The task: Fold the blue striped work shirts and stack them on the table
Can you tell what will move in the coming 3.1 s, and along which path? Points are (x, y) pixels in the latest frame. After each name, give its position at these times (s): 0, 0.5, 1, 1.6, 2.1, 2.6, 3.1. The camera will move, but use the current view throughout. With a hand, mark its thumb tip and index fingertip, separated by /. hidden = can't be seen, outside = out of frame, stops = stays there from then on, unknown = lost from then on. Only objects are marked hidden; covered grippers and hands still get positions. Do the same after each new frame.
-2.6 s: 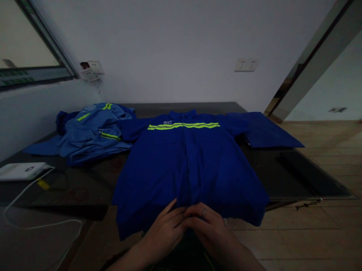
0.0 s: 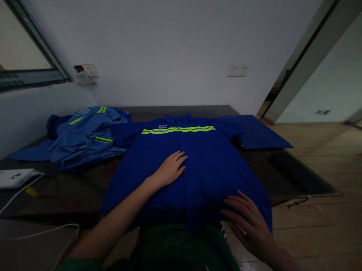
left hand: (184, 166)/(188, 157) (178, 151)/(180, 143) (178, 152)/(179, 145) (181, 153)/(186, 147) (185, 142)/(188, 138) (185, 138)/(185, 133) (189, 152)/(193, 146)
right hand: (228, 218)/(219, 212) (179, 177)/(180, 170) (181, 156)/(178, 150) (189, 175)/(186, 165) (200, 159)/(197, 151) (207, 167)/(203, 155) (246, 177)/(242, 173)

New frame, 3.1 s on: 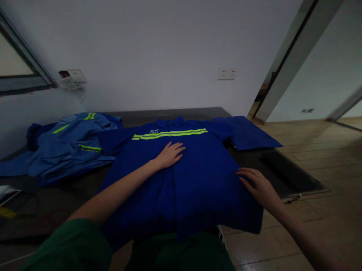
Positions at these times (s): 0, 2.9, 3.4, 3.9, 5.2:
left hand: (181, 157)/(185, 150) (104, 155)/(108, 152) (106, 172)/(105, 175) (117, 153)/(119, 157) (113, 142)/(107, 144)

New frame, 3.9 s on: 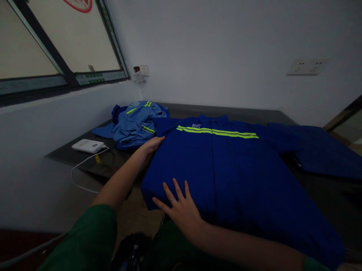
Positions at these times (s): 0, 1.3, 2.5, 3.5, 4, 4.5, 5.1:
dark blue work shirt with neon stripes: (215, 164) (215, 164) (230, 171) (232, 172) (231, 171) (230, 168) (229, 168)
left hand: (167, 138)/(168, 142) (165, 128)/(161, 129) (215, 131)/(215, 130) (220, 136)/(220, 134) (215, 141)/(217, 138) (216, 149)/(217, 141) (194, 117)/(195, 113)
right hand: (166, 212)/(153, 199) (136, 203)/(140, 206) (224, 234)/(212, 227) (224, 238)/(215, 235) (223, 194)/(216, 191) (204, 120)/(203, 122) (228, 127)/(235, 123)

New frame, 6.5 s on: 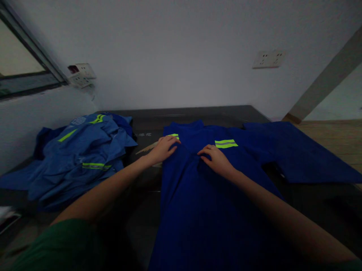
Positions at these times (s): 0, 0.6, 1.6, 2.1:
dark blue work shirt with neon stripes: (213, 184) (218, 204) (218, 222) (220, 232)
left hand: (175, 147)/(180, 144) (162, 180)/(161, 183) (156, 211)/(156, 199) (174, 246)/(174, 212)
right hand: (203, 157)/(198, 155) (192, 196)/(186, 174) (171, 212)/(164, 218) (164, 235)/(162, 225)

